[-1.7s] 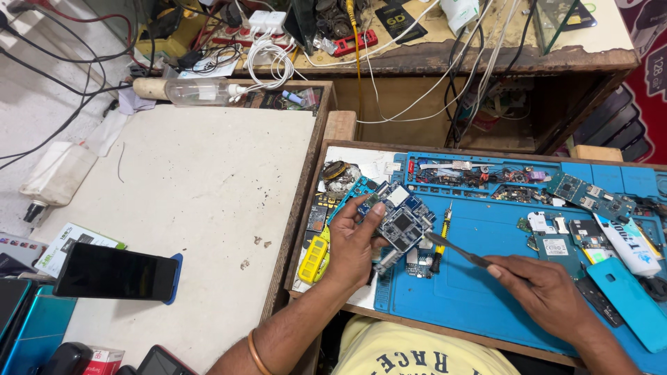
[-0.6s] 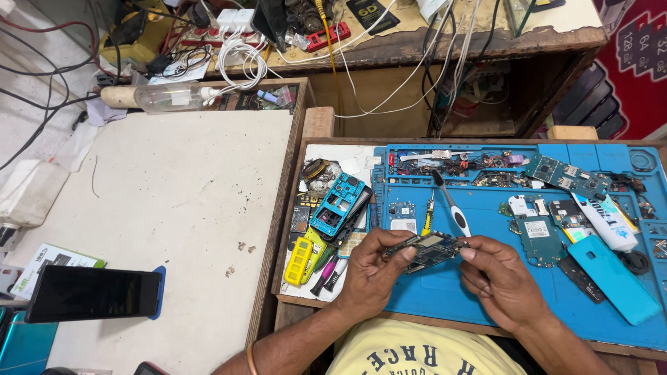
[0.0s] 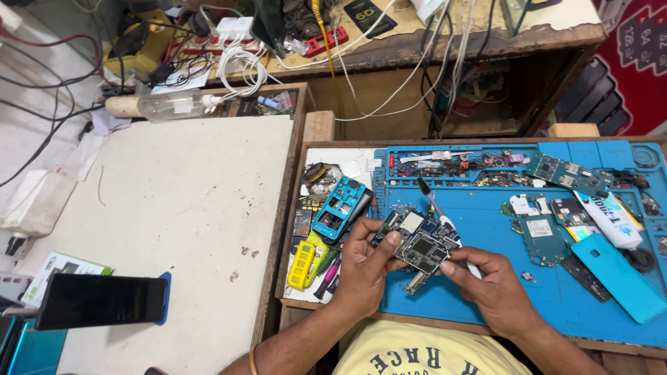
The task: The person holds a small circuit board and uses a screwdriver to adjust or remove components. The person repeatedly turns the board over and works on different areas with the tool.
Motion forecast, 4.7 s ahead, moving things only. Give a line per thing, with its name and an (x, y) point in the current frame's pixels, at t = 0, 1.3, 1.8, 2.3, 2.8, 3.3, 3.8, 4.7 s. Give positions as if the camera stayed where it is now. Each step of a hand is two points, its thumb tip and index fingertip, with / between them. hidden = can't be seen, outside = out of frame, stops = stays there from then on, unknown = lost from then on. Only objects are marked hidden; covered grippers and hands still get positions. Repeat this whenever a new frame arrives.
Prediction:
blue circuit board with large black chip: (419, 244) (431, 241) (424, 240) (425, 241) (420, 244) (417, 243) (425, 240) (443, 248)
grey and white toothbrush: (444, 221) (479, 214) (469, 217) (470, 214) (461, 219) (455, 222) (469, 216) (488, 207)
left hand: (394, 235)/(390, 229) (398, 236)/(393, 227) (393, 236)/(392, 229) (388, 229)/(392, 223) (388, 229)/(385, 221) (388, 230)/(388, 224) (392, 234)/(394, 226) (412, 254)/(418, 236)
right hand: (447, 267)/(440, 265) (464, 256)/(459, 258) (453, 262)/(451, 261) (457, 254)/(455, 253) (447, 259)/(446, 256) (443, 262)/(442, 261) (456, 252)/(453, 249) (476, 244)/(466, 245)

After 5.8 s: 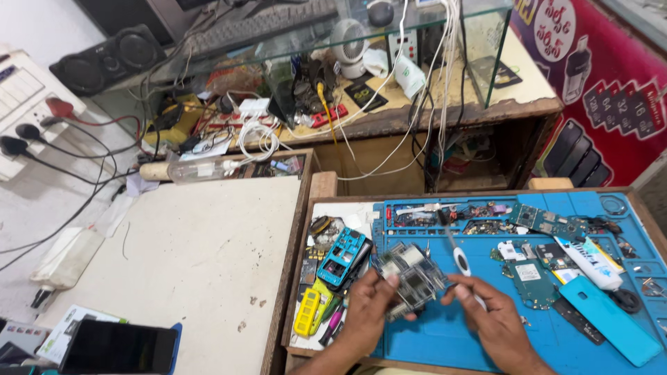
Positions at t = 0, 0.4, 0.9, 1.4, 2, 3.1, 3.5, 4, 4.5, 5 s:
blue circuit board with large black chip: (412, 279) (377, 253) (375, 250) (384, 258) (403, 277) (427, 287) (426, 291) (427, 296) (418, 287) (423, 279)
grey and white toothbrush: (460, 257) (460, 276) (459, 274) (450, 276) (453, 273) (435, 280) (433, 277) (434, 278) (431, 266) (446, 253)
left hand: (393, 277)/(404, 271) (361, 252)/(371, 250) (360, 253)/(370, 250) (370, 259)/(380, 255) (389, 271)/(402, 264) (414, 297)/(405, 257) (411, 296)/(403, 270) (399, 282)/(400, 272) (387, 271)/(390, 265) (382, 270)/(391, 256)
right hand: (463, 296)/(450, 282) (473, 304)/(467, 269) (475, 302)/(467, 272) (469, 306)/(455, 276) (474, 303)/(457, 277) (454, 301)/(443, 296) (455, 303)/(452, 313) (453, 304)/(447, 310) (444, 303)/(446, 303) (455, 278)/(447, 287)

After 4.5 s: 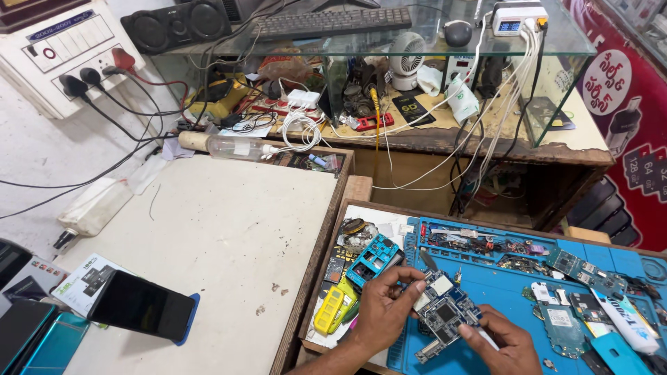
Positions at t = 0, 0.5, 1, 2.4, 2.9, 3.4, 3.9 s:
blue circuit board with large black chip: (444, 308) (454, 300) (461, 308) (451, 288) (443, 276) stops
grey and white toothbrush: (456, 291) (480, 280) (481, 283) (466, 293) (466, 285) stops
left hand: (421, 285)/(424, 280) (416, 283)/(425, 272) (429, 295)/(432, 288) (420, 280)/(426, 275) (406, 269)/(418, 259) (409, 271)/(420, 260) (413, 272)/(425, 267)
right hand: (464, 330)/(465, 331) (486, 307)/(474, 313) (491, 310)/(479, 315) (484, 315)/(473, 318) (480, 321)/(472, 322) stops

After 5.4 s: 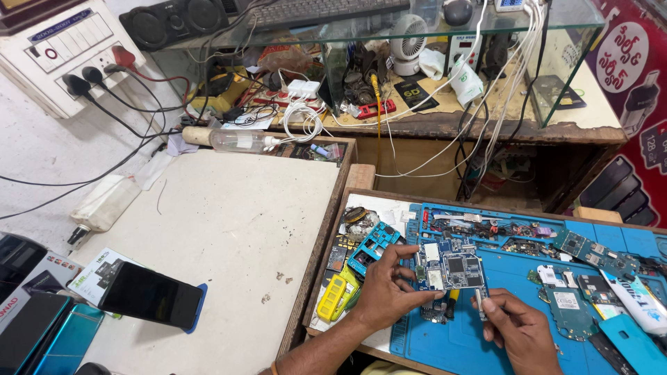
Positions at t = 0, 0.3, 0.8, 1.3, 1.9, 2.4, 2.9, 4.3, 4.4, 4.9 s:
blue circuit board with large black chip: (450, 266) (452, 267) (451, 269) (454, 266) (457, 266) (456, 269) (455, 269) (456, 269) (457, 270) (462, 276)
left hand: (439, 295)/(417, 249) (438, 299)/(415, 249) (438, 303)/(415, 255) (441, 301)/(425, 237) (440, 300)/(425, 244) (440, 305)/(423, 249) (439, 306)/(419, 251) (442, 303)/(422, 251) (442, 304)/(423, 253) (444, 308)/(431, 253)
right hand: (487, 302)/(477, 305) (490, 303)/(476, 307) (492, 302)/(477, 308) (493, 300)/(478, 307) (493, 301)/(477, 306) (496, 304)/(477, 307) (495, 302)/(479, 307) (500, 297)/(482, 297) (500, 298)/(482, 298) (496, 303)/(479, 309)

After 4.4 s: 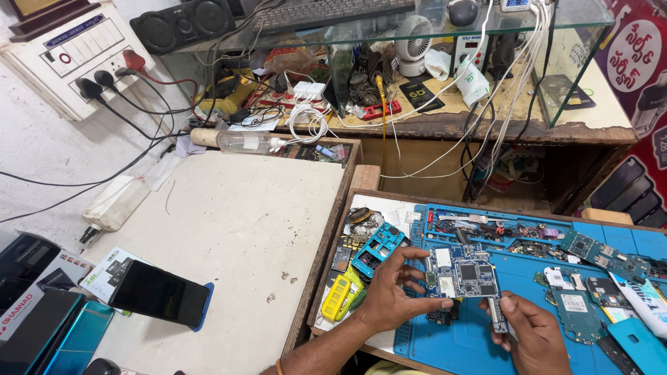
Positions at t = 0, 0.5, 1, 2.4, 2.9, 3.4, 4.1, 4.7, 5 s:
blue circuit board with large black chip: (462, 272) (467, 278) (463, 274) (496, 241) (494, 288) (484, 279) (482, 280) stops
grey and white toothbrush: (486, 283) (487, 285) (487, 289) (522, 254) (518, 303) (509, 297) stops
right hand: (506, 300)/(488, 300) (502, 305)/(485, 311) (500, 308)/(482, 313) (536, 275)/(518, 283) (532, 320)/(512, 325) (524, 312)/(509, 309) (520, 313)/(503, 317) (515, 315)/(499, 323) (515, 315)/(500, 324)

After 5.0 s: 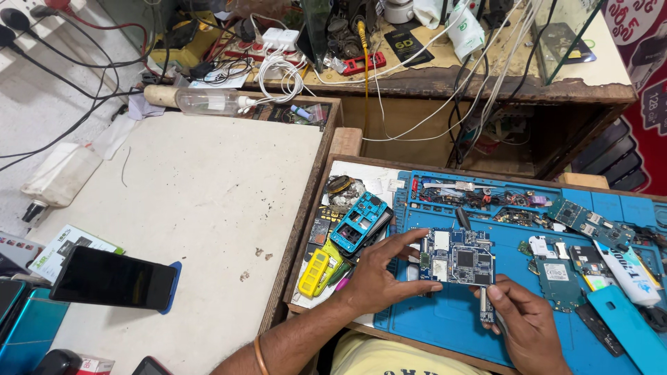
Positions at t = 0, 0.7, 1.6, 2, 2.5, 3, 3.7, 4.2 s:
blue circuit board with large black chip: (459, 257) (460, 260) (475, 289) (479, 283) (475, 288) (470, 291) (458, 293) (459, 288)
grey and white toothbrush: (484, 271) (482, 267) (506, 258) (514, 255) (507, 256) (501, 256) (486, 259) (484, 258)
left hand: (435, 294)/(426, 229) (436, 293)/(428, 234) (445, 313)/(449, 254) (446, 297)/(453, 259) (438, 280)/(444, 270) (434, 279)/(442, 255) (432, 270)/(428, 266) (433, 269)/(428, 264)
right hand: (493, 289)/(477, 297) (492, 295)/(477, 297) (508, 284)/(497, 284) (513, 283)/(501, 282) (507, 287)/(497, 286) (498, 285)/(491, 285) (481, 307)/(482, 290) (480, 300)/(479, 284)

